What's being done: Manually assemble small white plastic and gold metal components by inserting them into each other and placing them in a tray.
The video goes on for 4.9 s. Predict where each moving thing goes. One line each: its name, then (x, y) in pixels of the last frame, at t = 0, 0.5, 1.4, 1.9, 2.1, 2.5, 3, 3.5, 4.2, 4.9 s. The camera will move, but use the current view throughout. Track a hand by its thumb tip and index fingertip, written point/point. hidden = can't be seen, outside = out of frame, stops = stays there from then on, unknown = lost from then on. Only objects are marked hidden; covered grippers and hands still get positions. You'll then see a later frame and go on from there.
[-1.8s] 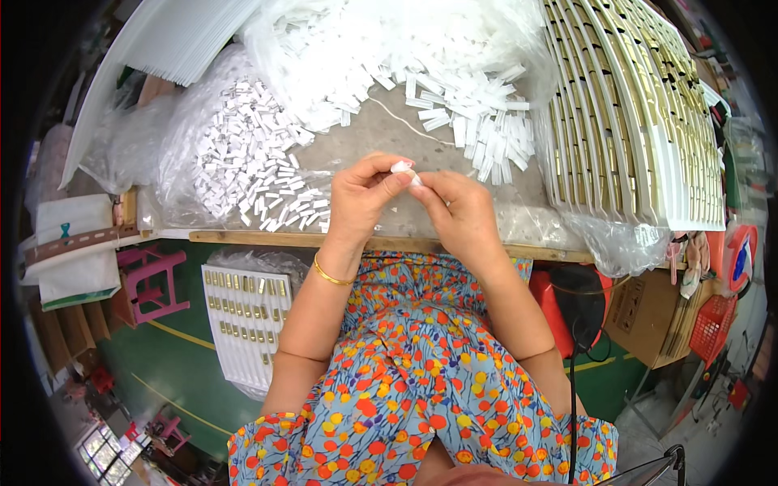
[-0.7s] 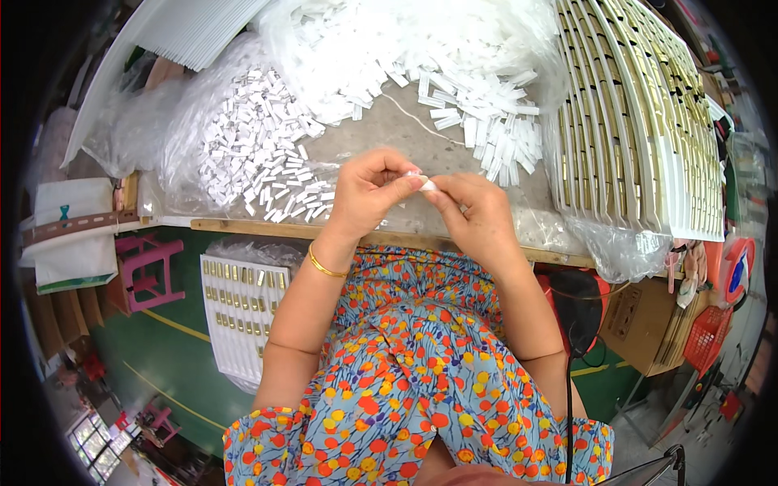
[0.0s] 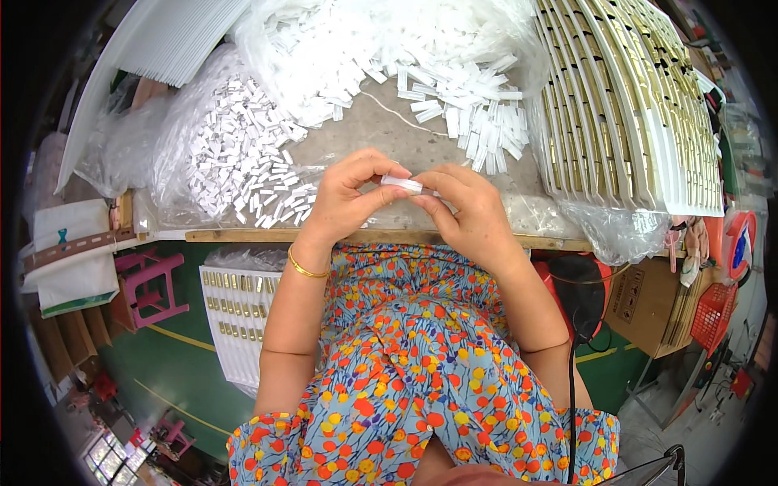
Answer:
translucent plastic sleeve: (393, 182) (415, 191) (412, 193) (439, 199) (433, 194) (412, 208) hidden hidden (401, 209) (407, 213)
small white plastic insert: (412, 186) (419, 177) (429, 165) (456, 154) (449, 160) (433, 175) (432, 196) (430, 208) (432, 206) hidden
gold metal shell: hidden hidden hidden hidden hidden (507, 182) (453, 190) (454, 205) (447, 200) (441, 207)
left hand: (400, 189)/(402, 177) (415, 186)/(418, 188) (412, 191)/(423, 181) (447, 179)/(453, 170) (439, 182)/(445, 174) (422, 186)/(432, 181) (417, 204)/(424, 199) (424, 212)/(428, 211) (419, 213)/(422, 195) (416, 217)/(419, 210)
right hand: (421, 197)/(426, 183) (433, 186)/(438, 188) (641, 197)/(643, 185) (681, 152)/(680, 147) (684, 152)/(689, 139) (529, 194)/(520, 176) (469, 196)/(463, 185) (468, 207)/(466, 185) (467, 200)/(459, 190) (460, 207)/(455, 198)

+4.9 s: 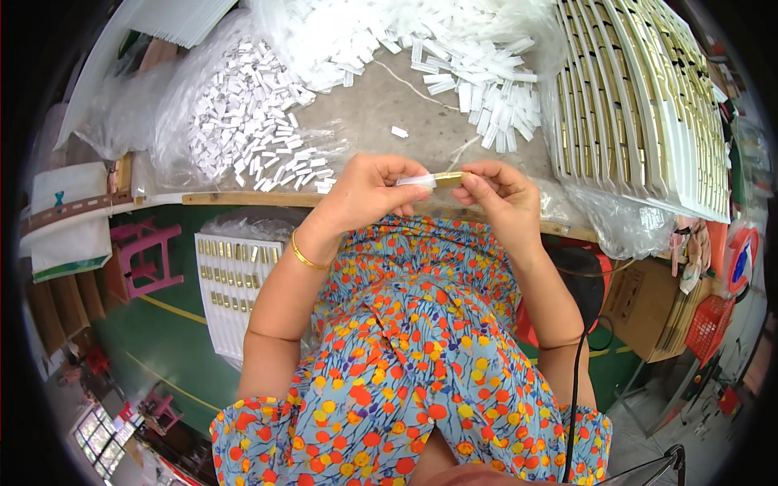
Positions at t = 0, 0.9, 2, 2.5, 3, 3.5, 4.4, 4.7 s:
translucent plastic sleeve: (413, 182) (412, 195) (426, 167) (437, 187) (437, 189) (437, 189) (434, 182) (435, 182)
gold metal shell: (449, 179) (443, 193) (436, 206) (446, 215) (445, 216) (445, 215) (443, 206) (444, 205)
left hand: (422, 187)/(426, 181) (427, 200)/(429, 195) (429, 171)/(438, 184) stops
right hand: (468, 179)/(463, 171) (457, 193)/(456, 187) (443, 165)/(439, 152) (439, 168)/(434, 169) (444, 167)/(442, 171) (444, 164)/(441, 169) (440, 161)/(435, 165) (439, 158)/(434, 164)

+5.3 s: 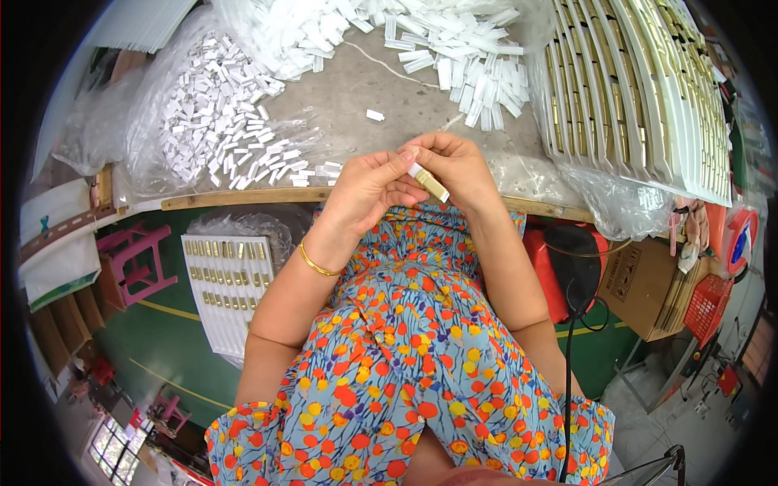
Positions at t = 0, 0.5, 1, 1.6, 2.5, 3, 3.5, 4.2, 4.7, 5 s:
translucent plastic sleeve: (413, 169) (417, 170) (414, 168) (415, 169) (396, 141) (276, 187) hidden hidden hidden hidden
gold metal shell: (432, 185) (434, 190) (432, 188) (434, 188) (427, 147) (278, 189) (230, 338) (232, 328) stops
left hand: (406, 151)/(416, 171) (410, 151)/(418, 166) (409, 150)/(417, 164) (408, 151)/(416, 164) (394, 141)/(392, 131) (265, 197)/(269, 193) (248, 335)/(254, 337) (247, 333)/(256, 340) (250, 268)/(242, 267) (250, 273)/(247, 271)
right hand: (412, 147)/(407, 148) (416, 148)/(414, 151) (415, 144)/(412, 150) (413, 150)/(407, 150) (429, 151)/(425, 145) (384, 166)/(376, 136) (378, 154)/(376, 147) (386, 163)/(383, 158) (396, 159)/(389, 156) (390, 163)/(386, 160)

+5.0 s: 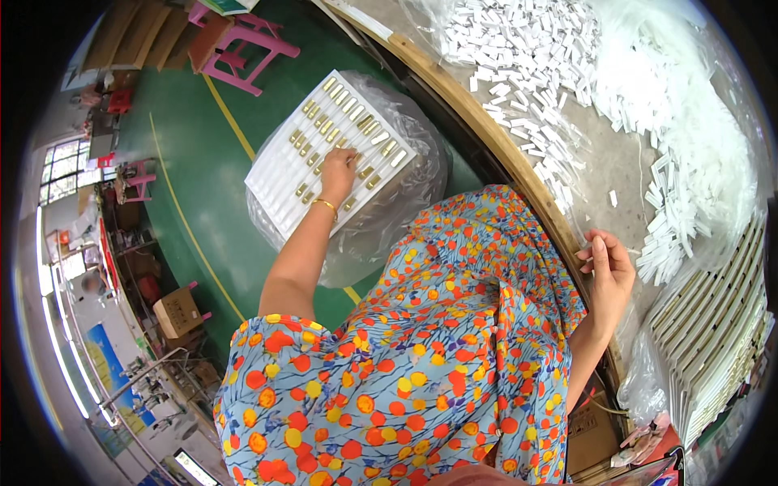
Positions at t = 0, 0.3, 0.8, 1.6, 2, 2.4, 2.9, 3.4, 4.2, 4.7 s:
gold and white assembled piece: (378, 140) (378, 140) (374, 141) (386, 142) (394, 143) stops
translucent plastic sleeve: hidden hidden hidden hidden hidden hidden hidden hidden (546, 123) (588, 171)
left hand: (355, 160)/(354, 155) (359, 154)/(357, 149) (365, 152)/(361, 150) (359, 125)/(355, 122) (557, 104)/(559, 89) (590, 130)/(589, 117) (627, 80)/(618, 49) (643, 138)/(636, 108) (550, 121)/(548, 116) (596, 163)/(593, 164)
right hand: (598, 239)/(592, 231) (597, 239)/(592, 231) (589, 240)/(585, 234) (606, 233)/(602, 227) (629, 140)/(633, 140) (620, 135)/(624, 141) (621, 193)/(626, 196) (631, 197)/(631, 189) (579, 200)/(580, 200) (624, 229)/(627, 219)

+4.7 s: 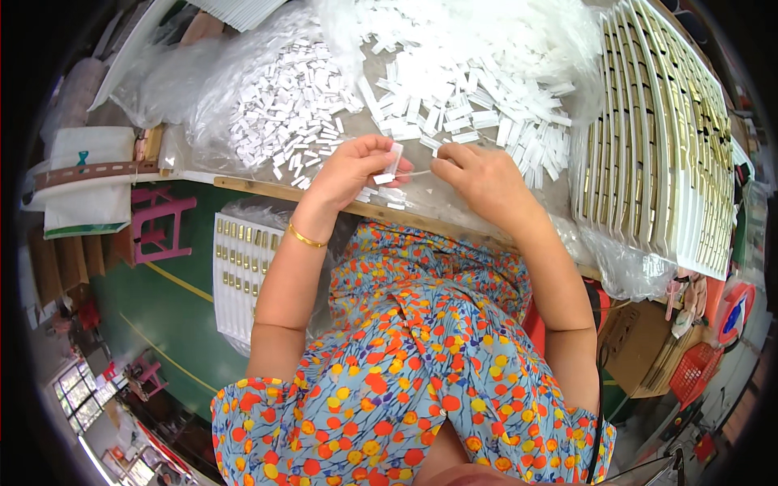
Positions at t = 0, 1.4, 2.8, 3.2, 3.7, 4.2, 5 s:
translucent plastic sleeve: (393, 159) (426, 158) (439, 170) (441, 161) (437, 161) (431, 152) (436, 146)
small white insert with clear strip: (384, 179) (406, 186) hidden (438, 209) (443, 212) (443, 199) (463, 182)
left hand: (391, 149)/(396, 150) (430, 167)/(434, 154) (445, 174)/(443, 169) (456, 171)/(453, 155) (457, 174)/(457, 151) (453, 153)/(452, 147) (442, 145)/(441, 146)
right hand: (453, 176)/(446, 167) (462, 169)/(458, 160) (472, 180)/(460, 174) (466, 168)/(461, 159) (462, 167)/(461, 158) (459, 171)/(464, 153) (475, 155)/(478, 150)

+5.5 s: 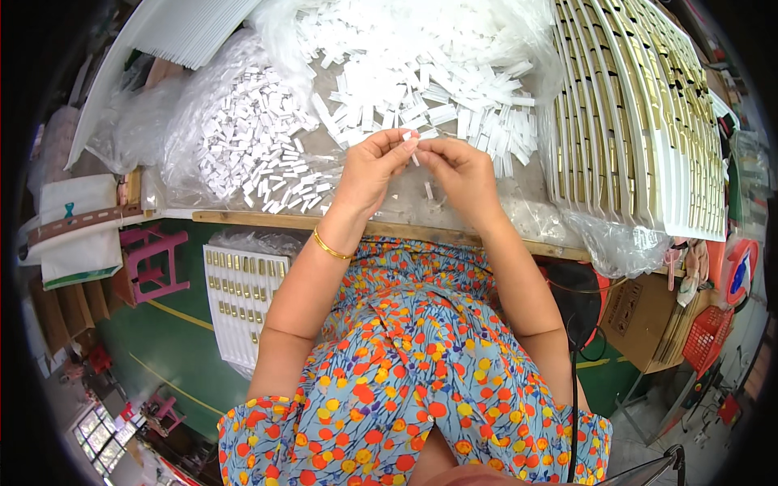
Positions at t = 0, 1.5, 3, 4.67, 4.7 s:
translucent plastic sleeve: (410, 137) (413, 149) (425, 144) (424, 156) (424, 156)
left hand: (412, 141)/(415, 135) (410, 148)/(417, 135) (423, 155)/(430, 135) stops
right hand: (424, 155)/(421, 148) (436, 142)/(433, 136) (439, 154)/(436, 141) stops

